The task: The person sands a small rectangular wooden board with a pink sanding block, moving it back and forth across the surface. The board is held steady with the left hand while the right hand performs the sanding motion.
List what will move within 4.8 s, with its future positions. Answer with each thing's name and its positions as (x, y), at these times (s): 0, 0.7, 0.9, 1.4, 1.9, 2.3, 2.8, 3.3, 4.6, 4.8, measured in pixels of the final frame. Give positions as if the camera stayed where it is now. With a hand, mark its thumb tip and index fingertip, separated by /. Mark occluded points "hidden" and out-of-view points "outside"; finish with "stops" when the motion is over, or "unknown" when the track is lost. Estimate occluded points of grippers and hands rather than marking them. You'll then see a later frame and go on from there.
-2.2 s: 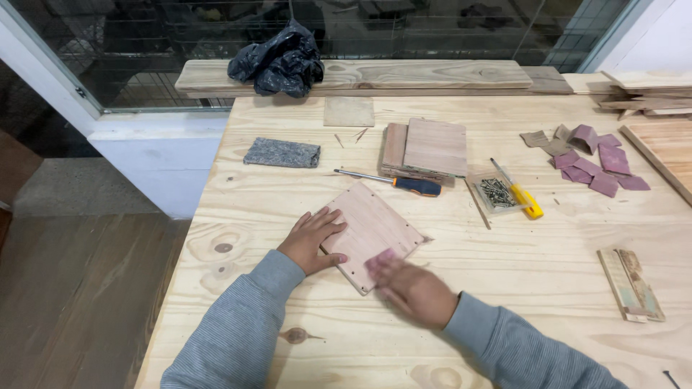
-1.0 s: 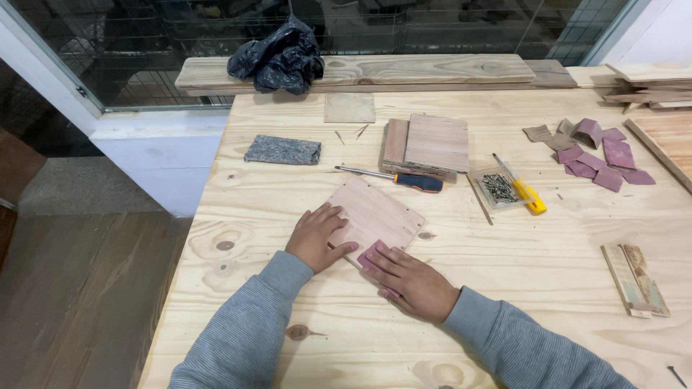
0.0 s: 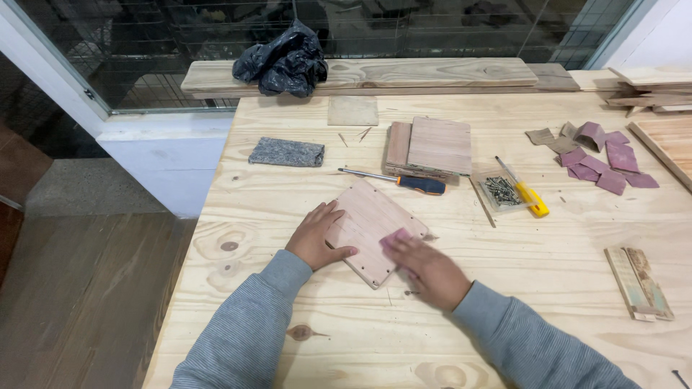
pink sandpaper piece: (397, 241) (404, 224) (379, 234) (360, 229) (381, 211) (358, 216) (365, 200) (371, 195) (411, 233) (400, 248)
right hand: (404, 270)/(378, 245) (404, 252)/(387, 225) (386, 263)/(362, 241) (368, 258)/(346, 237) (375, 237)/(362, 213) (362, 237)/(341, 219) (364, 218)/(347, 201) (370, 213)/(356, 193) (407, 256)/(398, 231) (406, 276)/(386, 247)

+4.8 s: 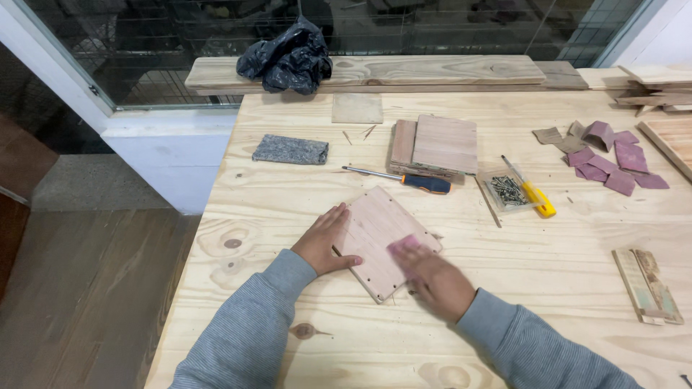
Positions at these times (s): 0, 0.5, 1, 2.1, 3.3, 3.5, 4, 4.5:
pink sandpaper piece: (404, 249) (415, 250) (415, 253) (391, 273) (387, 241) (362, 261) (360, 234) (383, 210)
left hand: (360, 262)/(348, 210) (360, 263)/(347, 211) (359, 263)/(345, 210) (359, 262)/(346, 213) (342, 237)/(348, 215) (342, 237)/(348, 215) (330, 233)/(348, 215) (329, 232)/(347, 214)
right hand: (410, 277)/(390, 248) (412, 279)/(401, 249) (412, 283)/(400, 255) (397, 310)/(376, 286) (385, 271)/(371, 246) (369, 292)/(349, 273) (363, 260)/(342, 239) (381, 234)/(367, 212)

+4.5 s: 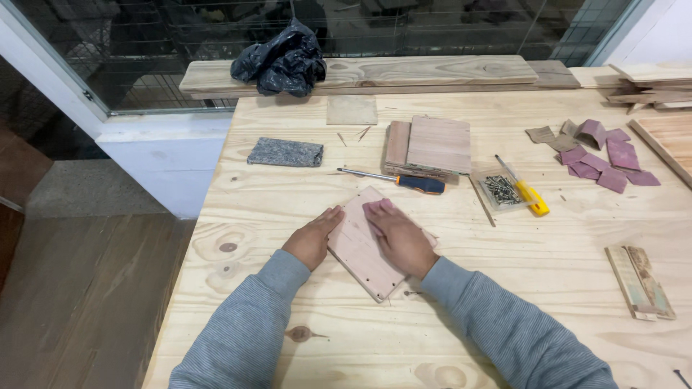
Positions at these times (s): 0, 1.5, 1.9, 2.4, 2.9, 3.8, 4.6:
pink sandpaper piece: (378, 210) (359, 252) (395, 220) (370, 273) (415, 240) (399, 268) (409, 255)
left hand: (325, 233)/(343, 214) (327, 233)/(343, 214) (326, 235)/(342, 215) (355, 248)/(341, 214) stops
right hand: (377, 234)/(362, 211) (364, 278)/(346, 263) (395, 244)/(380, 224) (382, 307)/(360, 290) (412, 268)/(399, 252) (402, 299)/(387, 274) (408, 281)/(409, 244)

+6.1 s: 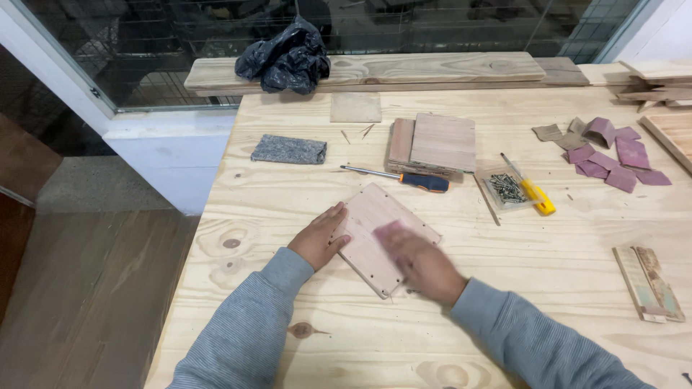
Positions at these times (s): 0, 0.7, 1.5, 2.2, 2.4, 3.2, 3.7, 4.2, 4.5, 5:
small wooden board with drilled holes: (382, 239) (382, 239) (383, 239) (376, 259) (377, 260) (376, 247) stops
pink sandpaper piece: (389, 233) (366, 227) (415, 227) (411, 237) (414, 234) (375, 277) (399, 247) (411, 246) (392, 282) (395, 273)
left hand: (350, 235)/(345, 210) (342, 231)/(346, 211) (343, 233)/(345, 213) (352, 272)/(365, 242) (345, 308)/(362, 252) (366, 257)/(353, 220) (356, 243)/(353, 217) stops
right hand: (386, 258)/(375, 250) (370, 250)/(358, 229) (414, 251)/(401, 230) (417, 266)/(399, 241) (419, 264)/(401, 238) (384, 311)/(364, 293) (398, 279)/(389, 265) (414, 280)/(401, 255) (403, 318)/(384, 301) (396, 304)/(387, 297)

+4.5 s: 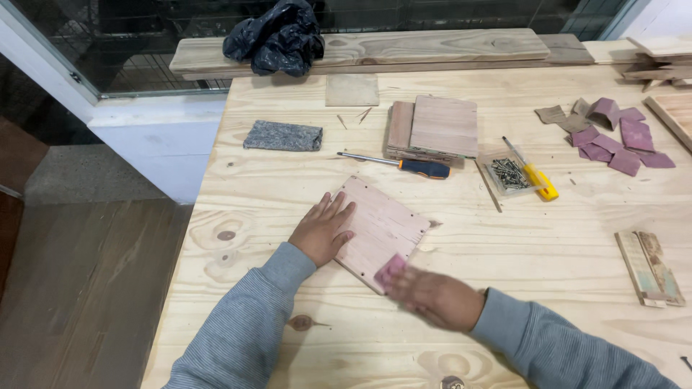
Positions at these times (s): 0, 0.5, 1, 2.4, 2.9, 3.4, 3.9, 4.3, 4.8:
pink sandpaper piece: (391, 270) (394, 262) (408, 222) (357, 223) (348, 230) (376, 203) (396, 219) (408, 229) (414, 230)
left hand: (351, 233)/(353, 204) (354, 230)/(354, 206) (354, 229)/(353, 205) (334, 223)/(348, 203) (328, 220)/(344, 199) (336, 218)/(342, 199) (355, 229)/(341, 198) stops
right hand: (403, 307)/(383, 289) (396, 293)/(386, 286) (401, 249)/(396, 241) (361, 252)/(344, 237) (356, 258)/(331, 238) (378, 230)/(362, 212) (398, 244)/(381, 233) (407, 259)/(395, 247) (417, 254)/(402, 252)

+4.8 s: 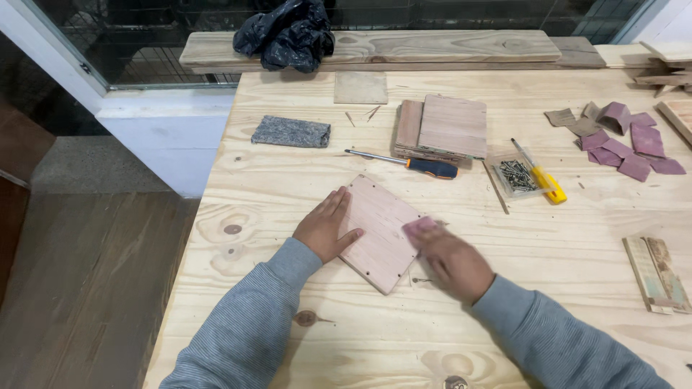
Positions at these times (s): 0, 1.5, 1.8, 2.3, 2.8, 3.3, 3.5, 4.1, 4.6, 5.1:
pink sandpaper piece: (419, 229) (412, 244) (397, 260) (411, 226) (373, 256) (397, 207) (372, 231) (368, 256) (418, 217) (388, 264)
left hand: (362, 227)/(347, 197) (361, 228)/(345, 198) (360, 226)/(345, 196) (361, 226)/(346, 195) (360, 227)/(347, 196) (360, 226)/(346, 195) (359, 223)/(347, 195) (349, 217)/(348, 195) stops
right hand: (421, 253)/(406, 251) (412, 271)/(396, 262) (398, 289)/(381, 279) (408, 254)/(394, 242) (380, 284)/(362, 272) (395, 232)/(383, 213) (376, 256)/(361, 246) (378, 284)/(359, 275) (418, 240)/(406, 223) (401, 297)/(380, 283)

